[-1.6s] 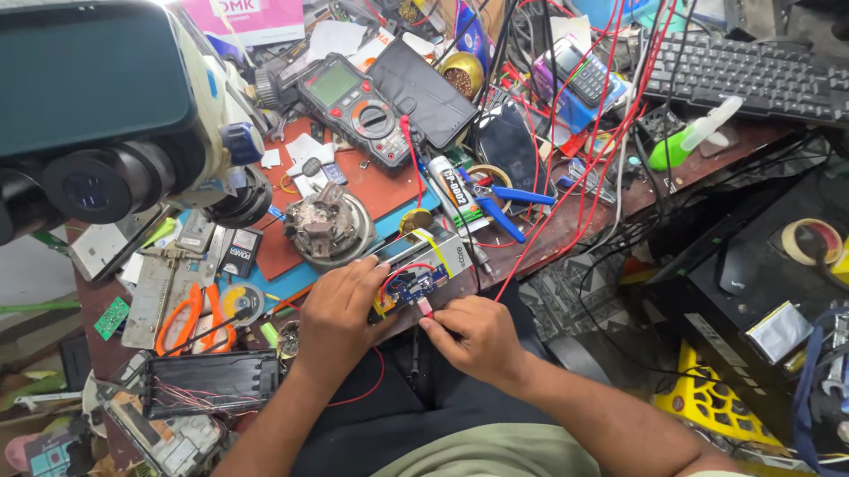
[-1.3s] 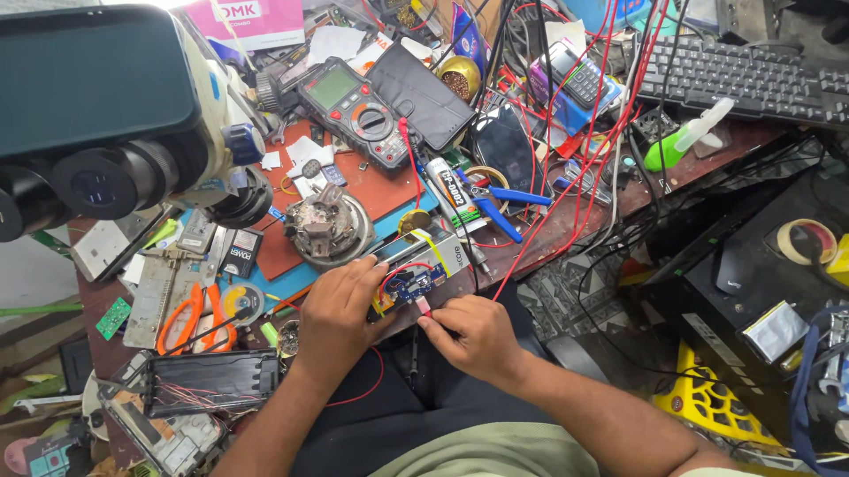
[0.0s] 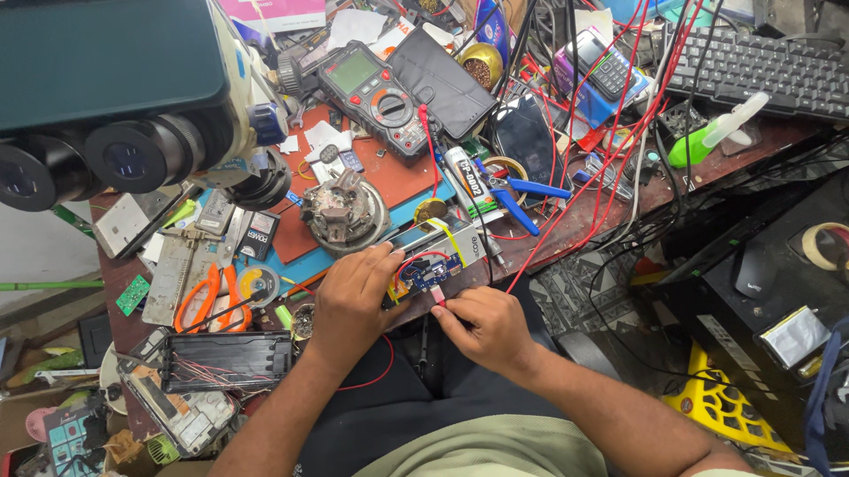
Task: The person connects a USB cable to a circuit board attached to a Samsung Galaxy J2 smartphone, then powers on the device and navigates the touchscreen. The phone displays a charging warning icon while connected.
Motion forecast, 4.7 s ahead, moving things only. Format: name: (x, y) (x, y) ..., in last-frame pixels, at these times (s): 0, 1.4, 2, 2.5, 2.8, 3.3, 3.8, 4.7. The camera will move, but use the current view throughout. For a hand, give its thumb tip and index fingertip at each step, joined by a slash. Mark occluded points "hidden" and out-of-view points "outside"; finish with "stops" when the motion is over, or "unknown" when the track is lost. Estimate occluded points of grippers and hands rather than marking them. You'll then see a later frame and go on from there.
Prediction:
white Samsung phone banded to a box with a blue circuit board: (431, 258) (471, 240) (474, 262) (478, 270) (479, 270) (489, 263) (490, 263) (484, 268)
red USB cable: (539, 244) (589, 216) (599, 245) (602, 257) (606, 256) (618, 247) (619, 249) (616, 259)
left hand: (414, 299)/(398, 252) (447, 289)/(439, 232) (448, 310)/(440, 254) (452, 319)/(443, 263) (452, 321)/(444, 264) (468, 313)/(453, 256) (468, 316)/(454, 258) (458, 321)/(447, 264)
right hand: (437, 310)/(447, 311) (478, 294)/(492, 297) (481, 318)/(493, 320) (484, 328)/(497, 329) (483, 328)/(499, 330) (492, 324)/(491, 284) (492, 328)/(488, 285) (486, 335)/(480, 290)

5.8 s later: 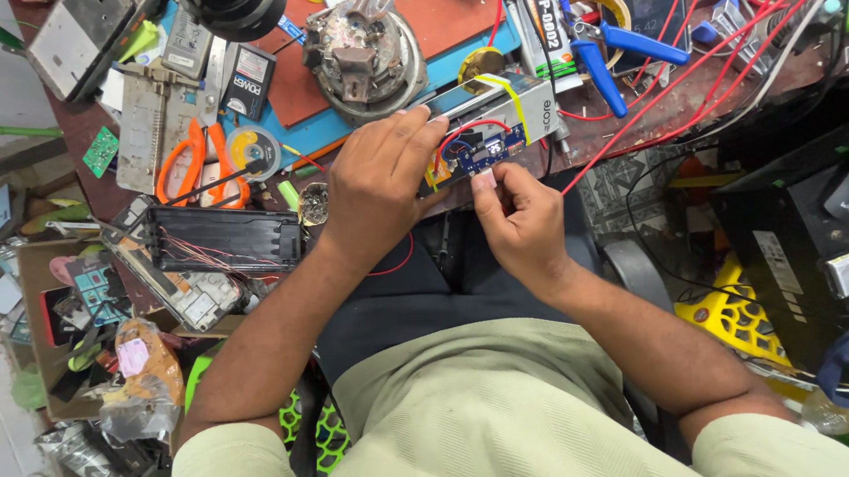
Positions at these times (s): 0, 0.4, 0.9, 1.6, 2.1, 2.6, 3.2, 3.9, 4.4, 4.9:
white Samsung phone banded to a box with a blue circuit board: (478, 133) (485, 122) (469, 119) (487, 108) (488, 106) (478, 115) (480, 124) (483, 130) (479, 128) (474, 134)
red USB cable: (620, 134) (638, 133) (672, 143) (590, 121) stops
white USB cable: (773, 77) (773, 77) (773, 77) (715, 111) (732, 110) (642, 117) (618, 137) (607, 143) (605, 132) (598, 132)
left hand: (447, 187)/(440, 120) (452, 178)/(443, 110) (436, 163)/(432, 105) (449, 164)/(447, 95) (451, 160)/(443, 94) (444, 167)/(438, 99) (442, 181)/(435, 111) (440, 185)/(438, 120) (443, 183)/(439, 120) (440, 184)/(433, 125)
right hand: (477, 178)/(485, 190) (477, 168)/(489, 175) (479, 213)/(491, 199) (594, 169)/(591, 174) (810, 156)/(799, 149) (517, 163)/(522, 154) (501, 174)/(510, 171) (497, 177)/(506, 176) (490, 191)/(518, 181) (488, 192)/(505, 190)

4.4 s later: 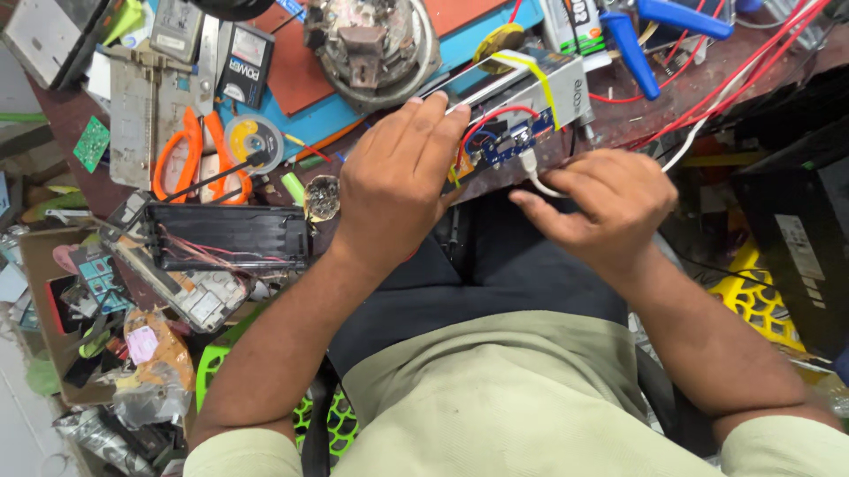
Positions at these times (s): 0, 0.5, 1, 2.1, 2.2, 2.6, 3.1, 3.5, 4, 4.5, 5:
white Samsung phone banded to a box with a blue circuit board: (508, 117) (502, 124) (496, 128) (477, 93) (476, 92) (476, 87) (476, 88) (478, 88) (482, 88) (480, 84) (478, 82)
white USB cable: (691, 136) (683, 137) (680, 137) (738, 85) (737, 83) (731, 79) (728, 81) (726, 86) (721, 92) (715, 86) (707, 83)
left hand: (462, 180)/(461, 108) (459, 180)/(453, 114) (456, 184)/(444, 119) (434, 159)/(431, 82) (434, 158)/(430, 80) (432, 156)/(431, 77) (434, 156)/(430, 77) (435, 157)/(431, 78) (433, 159)/(432, 80) (435, 156)/(431, 72) (436, 153)/(431, 72)
right hand: (517, 189)/(551, 178) (513, 188)/(535, 188) (506, 191)/(528, 192) (494, 163)/(516, 150) (494, 162)/(516, 150) (496, 155)/(514, 153) (496, 153)/(513, 153) (495, 155)/(514, 155) (497, 154)/(513, 156) (498, 147)/(513, 145) (498, 148)/(512, 143)

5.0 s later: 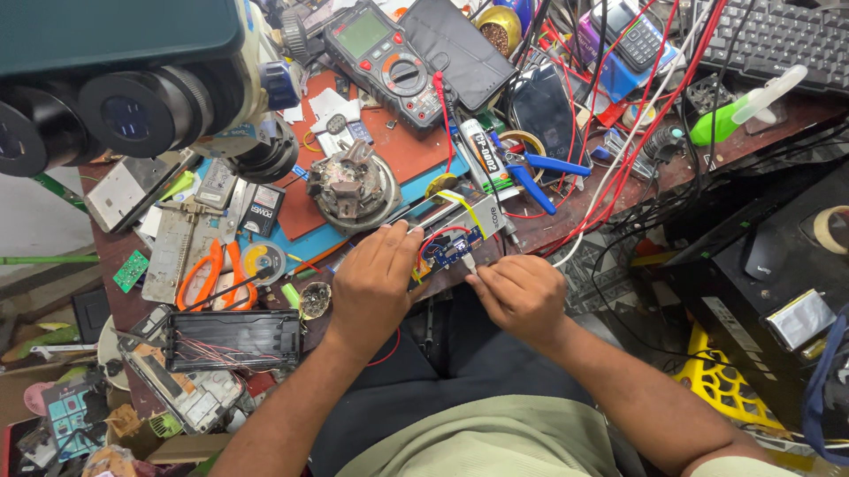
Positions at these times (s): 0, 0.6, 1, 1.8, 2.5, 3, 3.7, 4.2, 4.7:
red USB cable: (561, 240) (561, 240) (561, 240) (561, 240) (561, 240) (561, 240) (558, 246) (546, 258) (542, 246)
white USB cable: (581, 235) (579, 234) (579, 235) (573, 237) (572, 241) (553, 254) (609, 261) stops
right hand: (470, 275)/(479, 271) (468, 274)/(478, 272) (470, 276)/(480, 274) (465, 270)/(477, 269) (458, 264)/(470, 267) (451, 286)/(468, 274) (462, 312)/(466, 294) (450, 328)/(445, 319) (473, 272)/(459, 290)

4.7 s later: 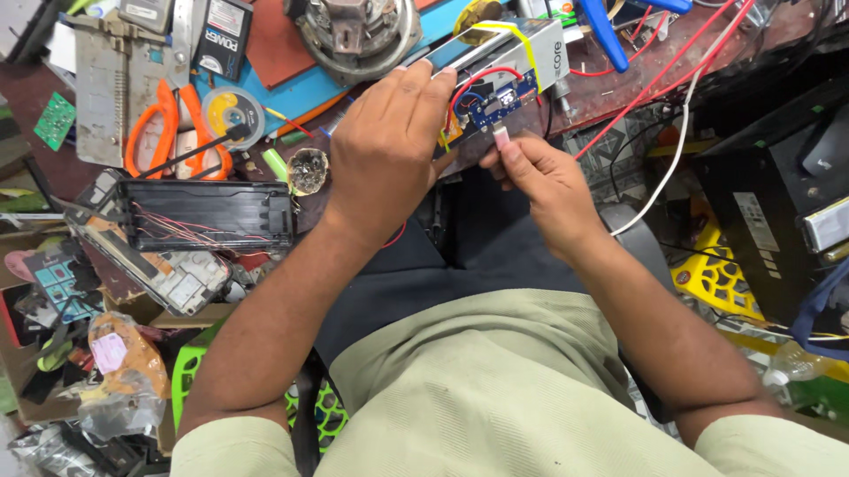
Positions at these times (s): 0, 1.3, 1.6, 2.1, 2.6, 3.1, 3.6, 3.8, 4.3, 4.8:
white Samsung phone banded to a box with a blue circuit board: (495, 80) (490, 116) (501, 157) (498, 191) (486, 213) (479, 221) (489, 195) stops
red USB cable: (626, 111) (604, 108) stops
left hand: (455, 145)/(446, 68) (470, 165)/(483, 142) (470, 200)/(479, 195) (448, 165)/(468, 155) (426, 220)/(480, 164) (447, 228)/(476, 152) (459, 134)/(471, 104) (449, 132)/(472, 103) (452, 136)/(471, 108) (453, 140)/(470, 107)
right hand: (510, 145)/(488, 167) (613, 92)/(559, 94) (627, 104)/(557, 92) (526, 195)/(513, 129) (502, 235)/(505, 147) (502, 230)/(509, 170) (532, 197)/(532, 147) (531, 197)/(527, 146) (531, 192)/(521, 145) (534, 185)/(525, 144)

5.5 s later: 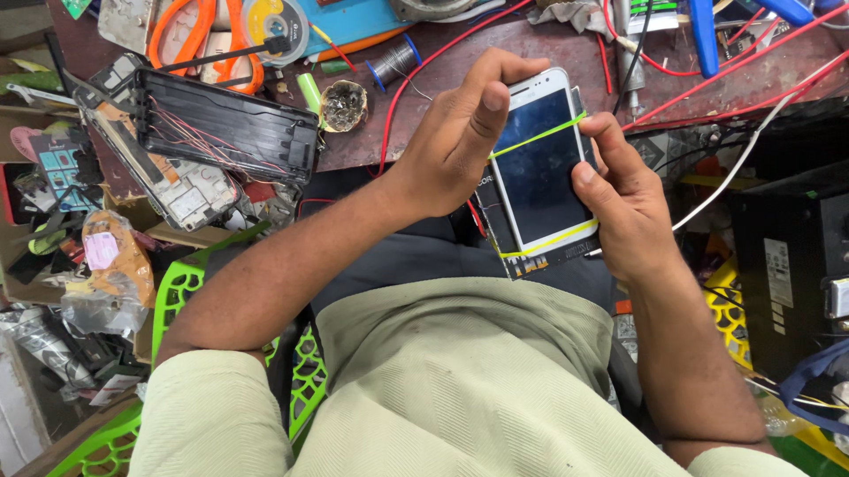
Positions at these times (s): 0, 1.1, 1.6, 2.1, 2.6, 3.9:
white Samsung phone banded to a box with a blue circuit board: (540, 170) (533, 173) (533, 175) (534, 175) (534, 173) (543, 148)
left hand: (491, 93)/(534, 73) (491, 97)/(530, 75) (492, 96)/(529, 76) (490, 99)/(529, 75) (494, 100)/(531, 77) (546, 180)/(518, 45)
right hand: (579, 170)/(580, 126) (569, 174)/(566, 129) (568, 176)/(567, 130) (567, 176)/(566, 130) (570, 174)/(567, 128) (586, 161)/(609, 88)

